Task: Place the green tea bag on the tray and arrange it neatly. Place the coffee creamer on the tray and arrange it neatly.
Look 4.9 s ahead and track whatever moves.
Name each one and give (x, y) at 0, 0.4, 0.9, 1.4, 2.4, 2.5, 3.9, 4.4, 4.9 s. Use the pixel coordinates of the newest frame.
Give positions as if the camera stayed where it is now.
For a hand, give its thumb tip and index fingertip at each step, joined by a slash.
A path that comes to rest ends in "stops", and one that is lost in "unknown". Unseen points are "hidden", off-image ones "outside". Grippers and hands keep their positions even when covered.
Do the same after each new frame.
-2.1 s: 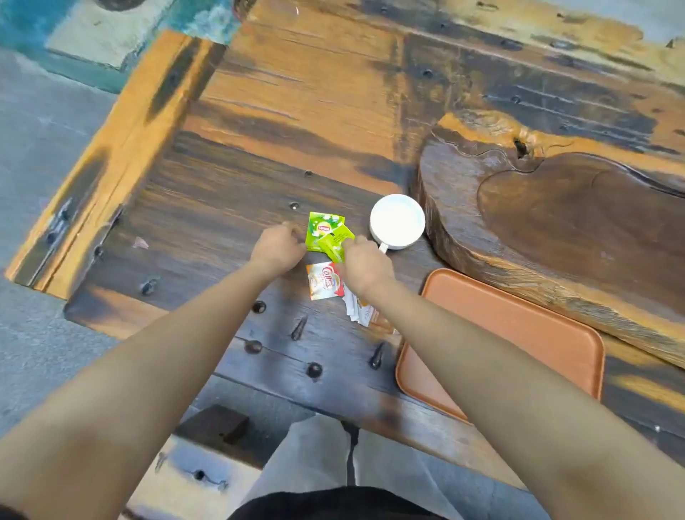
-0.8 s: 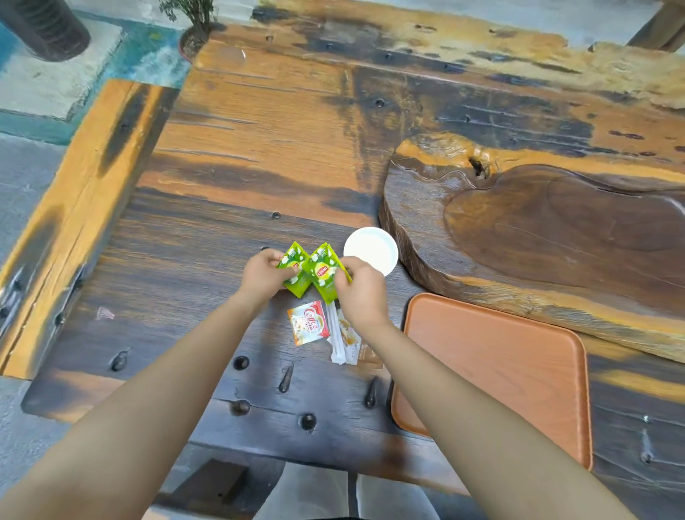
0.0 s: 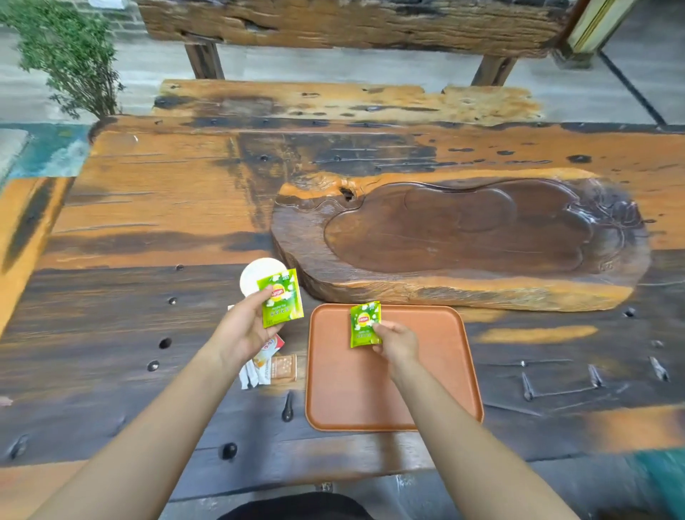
green tea bag: (365, 324) (359, 337) (348, 329) (356, 326) (378, 329) stops
green tea bag: (279, 297) (273, 327) (284, 344) (329, 338) (349, 330) stops
Coffee-mate creamer packet: (216, 356) (216, 356) (216, 356) (216, 356) (216, 356) (216, 356) (219, 355) (217, 362) (231, 365)
Coffee-mate creamer packet: (269, 347) (269, 347) (269, 347) (269, 347) (269, 347) (269, 347) (269, 347) (262, 345) (348, 364)
left hand: (274, 289)/(279, 286) (271, 329)/(276, 317) (283, 344)/(285, 332) (329, 338)/(329, 327) (349, 345)/(348, 326) (349, 344)/(347, 325) (214, 363)/(205, 343) (213, 369)/(209, 359) (230, 366)/(230, 357)
right hand: (372, 327)/(373, 326) (375, 343)/(381, 329) (345, 349)/(339, 325) (343, 342)/(340, 347) (386, 329)/(400, 326) (368, 343)/(373, 325) (282, 357)/(285, 347) (268, 345)/(276, 329) (353, 370)/(351, 369)

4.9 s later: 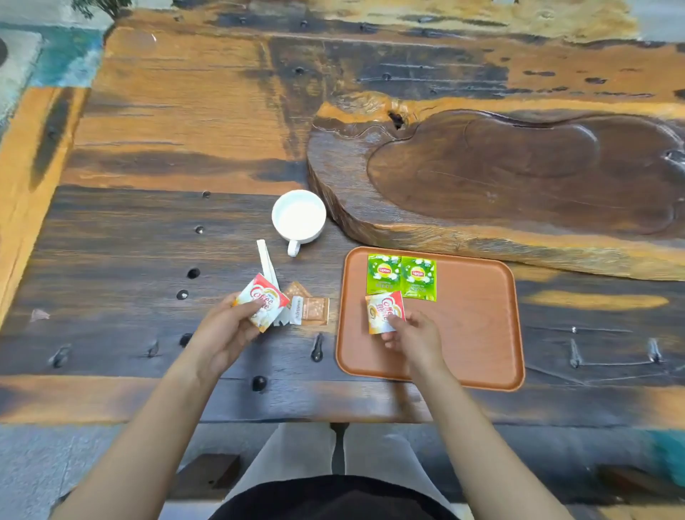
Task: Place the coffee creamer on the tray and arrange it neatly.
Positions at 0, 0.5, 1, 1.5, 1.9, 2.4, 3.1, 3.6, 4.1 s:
Coffee-mate creamer packet: (262, 301) (305, 316) (319, 328) (323, 329) (325, 328) (353, 329) (422, 324) stops
left hand: (262, 302)/(262, 293) (304, 313)/(306, 304) (319, 324)/(318, 312) (323, 326)/(322, 314) (324, 325)/(323, 314) (353, 326)/(355, 317) (382, 326)/(386, 318) stops
right hand: (389, 319)/(388, 318) (399, 336)/(411, 322) (391, 343)/(389, 323) (383, 338)/(380, 326) (376, 338)/(374, 325) (373, 317)/(376, 308) (433, 327)/(445, 320) (433, 348)/(418, 326) (414, 340)/(412, 324)

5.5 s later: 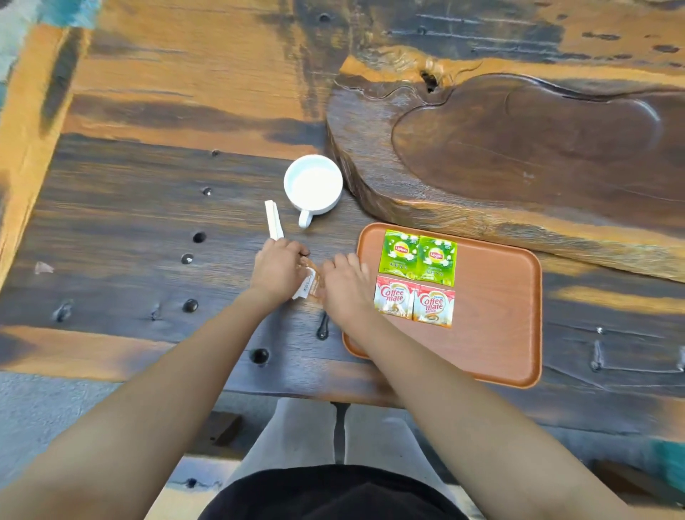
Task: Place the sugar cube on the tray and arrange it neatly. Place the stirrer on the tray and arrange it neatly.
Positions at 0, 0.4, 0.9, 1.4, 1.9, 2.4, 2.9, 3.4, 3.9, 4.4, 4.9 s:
brown sugar packet: (311, 285) (394, 308) (390, 342) (387, 339) (384, 338) (390, 338) (396, 338) (390, 336) stops
brown sugar packet: (302, 268) (308, 283) (312, 288) (329, 309) (341, 313) (411, 332) (442, 349) (426, 342) stops
left hand: (304, 265)/(305, 254) (304, 266)/(306, 270) (302, 274)/(307, 272) (326, 291)/(334, 287) (340, 299)/(344, 294) (408, 334)/(406, 319) (386, 336)/(395, 324) (383, 346)/(392, 334) (380, 348)/(390, 335) (372, 334)/(376, 320) (272, 264)/(255, 260)
right hand: (326, 279)/(325, 266) (394, 308)/(400, 304) (397, 342)/(402, 328) (389, 357)/(382, 338) (387, 352)/(377, 329) (422, 335)/(427, 336) (450, 346)/(454, 348) (434, 339)/(441, 343) (415, 355)/(412, 338) (410, 344)/(402, 328) (305, 267)/(310, 262)

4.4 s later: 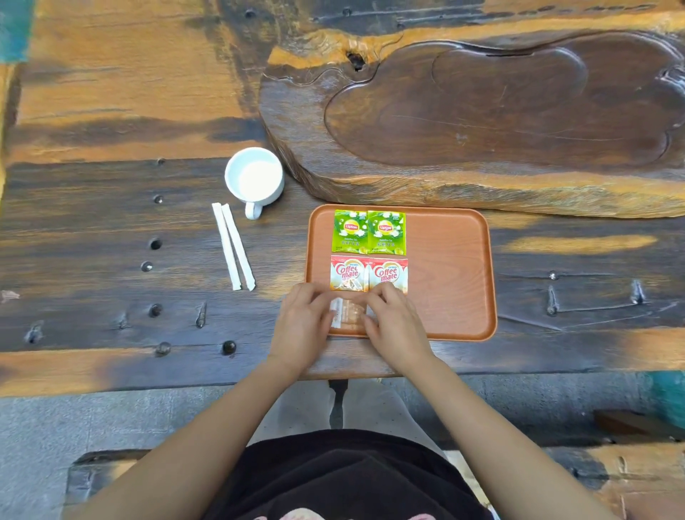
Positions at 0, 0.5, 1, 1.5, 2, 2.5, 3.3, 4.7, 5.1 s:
white paper-wrapped stirrer: (239, 247) (239, 247) (240, 246) (250, 250) (421, 230) (435, 276) (436, 287) stops
white paper-wrapped stirrer: (227, 247) (227, 247) (220, 252) (224, 248) (356, 226) (358, 231) (422, 246) (456, 275) (455, 281)
left hand: (329, 310)/(333, 297) (228, 260)/(213, 259) (225, 271)/(222, 268) (236, 265)/(232, 266) (363, 246)/(363, 240) (368, 250)/(371, 247) (432, 273)/(434, 268) (312, 275)/(312, 266) (309, 286)/(304, 274)
right hand: (366, 314)/(357, 301) (260, 258)/(267, 253) (255, 268)/(260, 258) (262, 273)/(264, 273) (423, 254)/(428, 254) (437, 296)/(439, 301) (435, 274)/(420, 288) (457, 296)/(463, 299) (465, 307)/(461, 311)

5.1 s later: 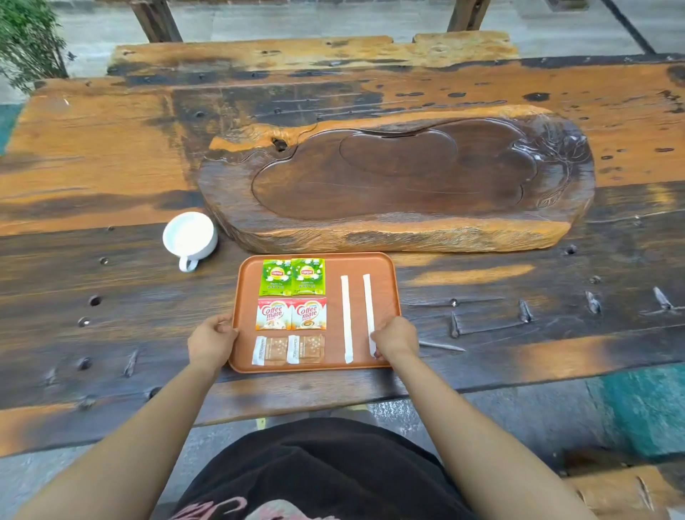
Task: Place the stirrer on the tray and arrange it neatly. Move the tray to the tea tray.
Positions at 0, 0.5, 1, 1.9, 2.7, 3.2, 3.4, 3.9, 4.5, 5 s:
white paper-wrapped stirrer: (347, 319) (347, 319) (347, 319) (346, 311) (377, 176) stops
white paper-wrapped stirrer: (370, 314) (371, 314) (372, 314) (398, 176) stops
orange-brown plastic tray: (316, 311) (316, 311) (316, 311) (316, 311) (324, 315) (331, 235) (328, 195) (327, 173) (354, 178) (354, 173)
left hand: (235, 328)/(233, 318) (231, 328)/(232, 318) (230, 329)/(232, 318) (230, 329)/(234, 317) (235, 341)/(237, 327) (237, 258)/(242, 245) (237, 216)/(244, 207) (247, 189)/(251, 183) (277, 189)/(280, 182) (277, 177)/(276, 178)
right hand: (379, 337)/(374, 341) (372, 326)/(375, 312) (382, 325)/(375, 312) (344, 325)/(342, 307) (414, 320)/(405, 314) (422, 237)/(415, 233) (415, 196)/(410, 192) (402, 170)/(398, 168) (424, 180)/(420, 177) (418, 172)/(417, 176)

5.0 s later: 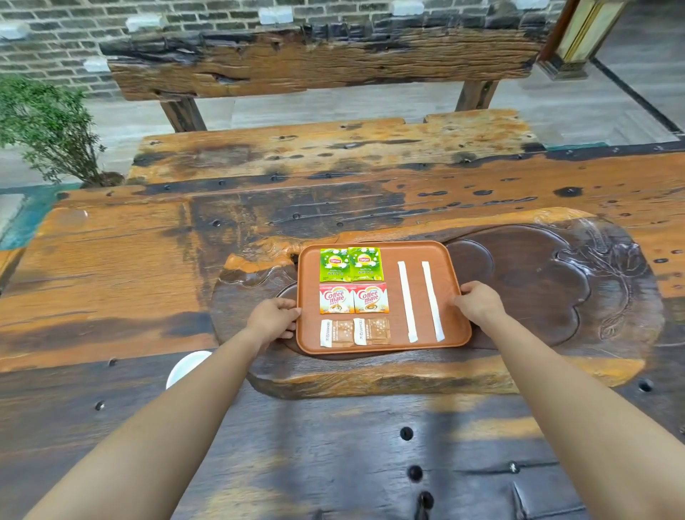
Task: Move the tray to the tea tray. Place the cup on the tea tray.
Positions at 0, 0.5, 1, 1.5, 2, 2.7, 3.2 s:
white cup: (193, 374) (193, 374) (193, 374) (200, 375) (196, 374) (249, 295) (254, 294)
left hand: (297, 309)/(295, 304) (259, 377)/(265, 377) (173, 433)/(149, 424) (207, 409)/(184, 383) (172, 408)/(166, 384) (218, 316)/(224, 295) (223, 310)/(232, 291)
right hand: (455, 298)/(453, 300) (354, 347)/(358, 331) (255, 442)/(261, 406) (266, 454)/(267, 412) stops

